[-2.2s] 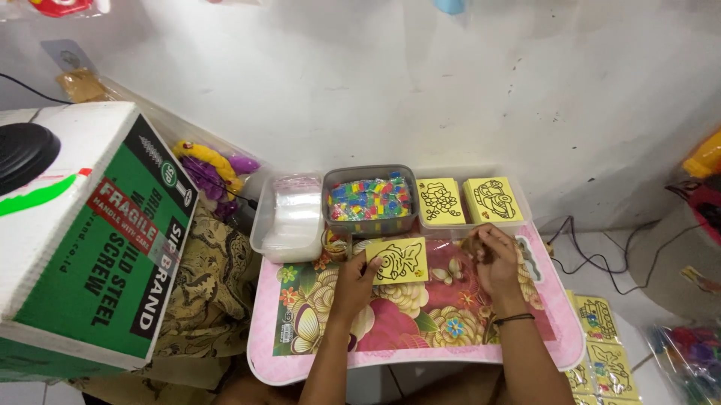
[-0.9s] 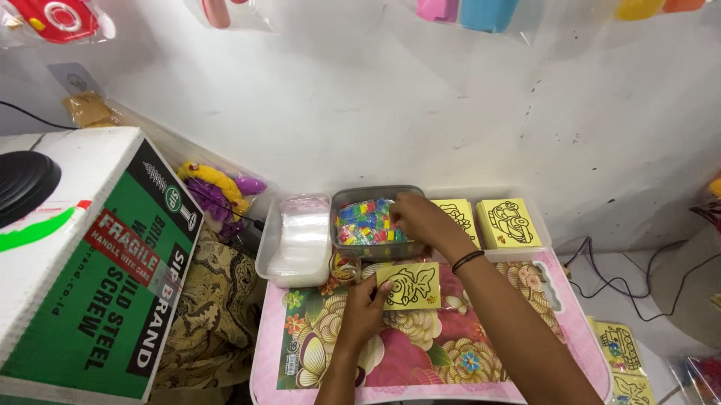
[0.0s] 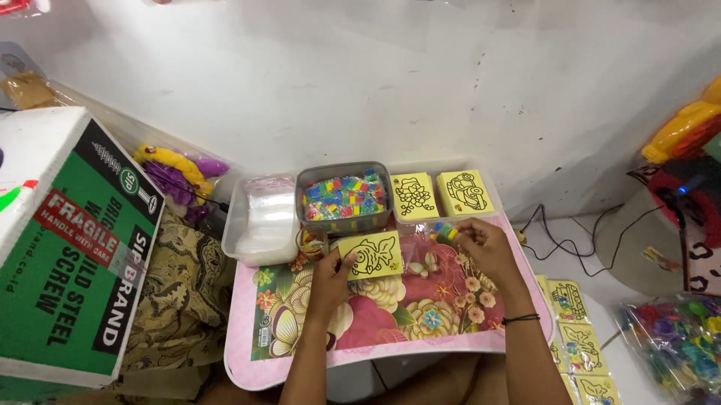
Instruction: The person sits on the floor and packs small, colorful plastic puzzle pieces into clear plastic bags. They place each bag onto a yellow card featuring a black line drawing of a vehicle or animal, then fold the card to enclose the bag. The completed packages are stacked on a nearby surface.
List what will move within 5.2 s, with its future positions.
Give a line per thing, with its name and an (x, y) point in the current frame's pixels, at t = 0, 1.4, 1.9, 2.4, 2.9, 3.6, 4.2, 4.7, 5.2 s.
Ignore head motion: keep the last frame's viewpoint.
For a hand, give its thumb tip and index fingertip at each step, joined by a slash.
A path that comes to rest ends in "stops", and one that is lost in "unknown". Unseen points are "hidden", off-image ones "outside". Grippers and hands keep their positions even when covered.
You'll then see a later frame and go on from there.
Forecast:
yellow fish card in clear plastic bag: (371, 255) (374, 259) (381, 269) (384, 274) (385, 274) (387, 273) (386, 272) (386, 273) (375, 263)
small multicolored packet: (446, 231) (385, 246) (371, 255) (375, 260) (371, 260) (372, 259) (371, 257) (370, 258) (354, 251)
left hand: (352, 256)/(355, 249) (355, 257)/(362, 264) (366, 265)/(370, 268) (367, 270)/(369, 270) (367, 268)/(366, 284) (369, 266)/(360, 289) (368, 264)/(367, 284) (367, 267)/(368, 282) (353, 260)/(361, 266)
right hand: (456, 237)/(454, 230) (404, 249)/(412, 224) (389, 257)/(397, 260) (387, 266)/(391, 267) (385, 265)/(395, 268) (385, 265)/(391, 267) (386, 262)/(388, 262) (386, 264)/(390, 265) (429, 230)/(423, 236)

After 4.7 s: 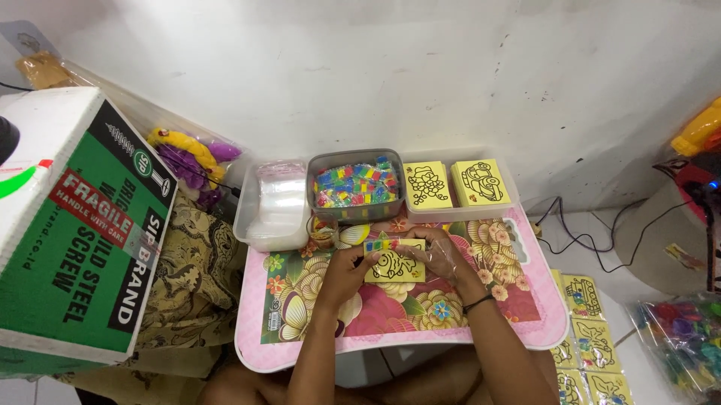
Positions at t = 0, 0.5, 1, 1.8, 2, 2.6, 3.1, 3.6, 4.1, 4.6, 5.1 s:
yellow fish card in clear plastic bag: (395, 261) (385, 250) (384, 250) (383, 249) (376, 262) (376, 258) (376, 257) (380, 257) (381, 253) (385, 253) (389, 250)
small multicolored packet: (380, 245) (364, 238) (365, 237) (366, 236) hidden hidden hidden hidden hidden (369, 240) (373, 237)
left hand: (376, 254)/(378, 269) (362, 246)/(370, 253) (362, 246)/(369, 251) (362, 246)/(370, 254) (361, 248)/(369, 260) (360, 249)/(356, 268) (360, 248)/(355, 271) (361, 250)/(371, 248) (363, 246)/(364, 264) (368, 249)/(369, 265) (369, 248)/(377, 253)
right hand: (396, 252)/(400, 253) (441, 219)/(434, 225) (435, 223)/(427, 231) (383, 214)/(374, 215) (352, 236)/(326, 220) (347, 243)/(335, 238) (338, 239)/(334, 237) (328, 241)/(330, 241) (321, 234)/(322, 233) (449, 204)/(452, 201) (464, 224)/(467, 225)

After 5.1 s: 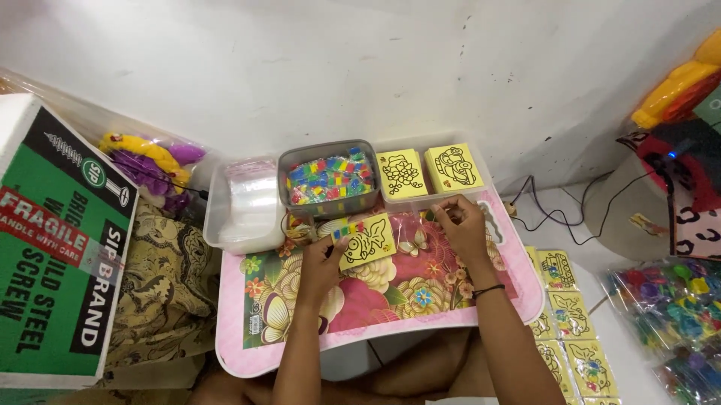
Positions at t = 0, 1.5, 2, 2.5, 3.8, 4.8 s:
right hand: (436, 209)/(439, 210) (433, 218)/(439, 226) (436, 213)/(438, 220) stops

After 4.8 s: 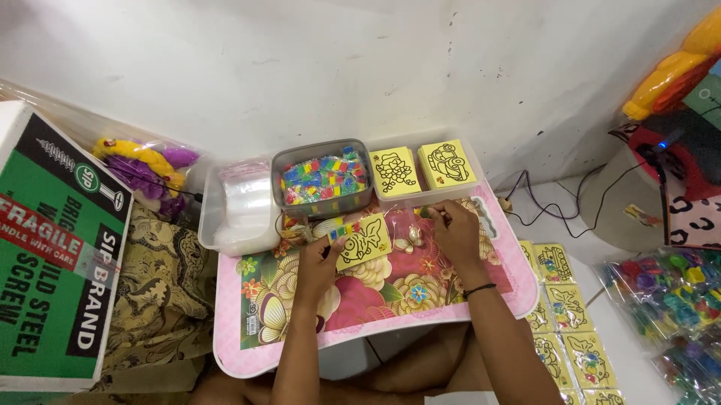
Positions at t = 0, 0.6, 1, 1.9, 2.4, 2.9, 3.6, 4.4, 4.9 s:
right hand: (430, 212)/(430, 214) (430, 211)/(431, 214) (431, 210)/(431, 212) (429, 212)/(429, 215) (428, 211)/(429, 214) (430, 213)/(427, 209) (434, 205)/(432, 203) (428, 213)/(441, 193) (415, 223)/(410, 215)

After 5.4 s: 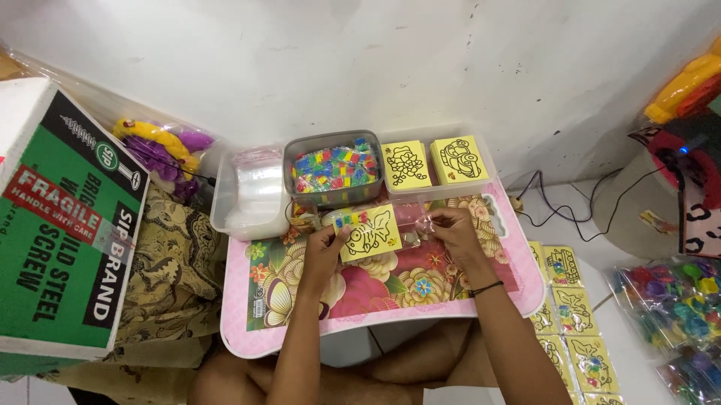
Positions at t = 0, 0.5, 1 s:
yellow fish card in clear plastic bag: (370, 233) (382, 241) (389, 250)
small multicolored packet: (350, 219) (364, 225) (375, 243)
left hand: (347, 224)/(352, 237) (360, 233)/(365, 243) (379, 251)/(380, 247)
right hand: (417, 228)/(418, 220) (408, 240)/(406, 231) (403, 246)/(401, 242)

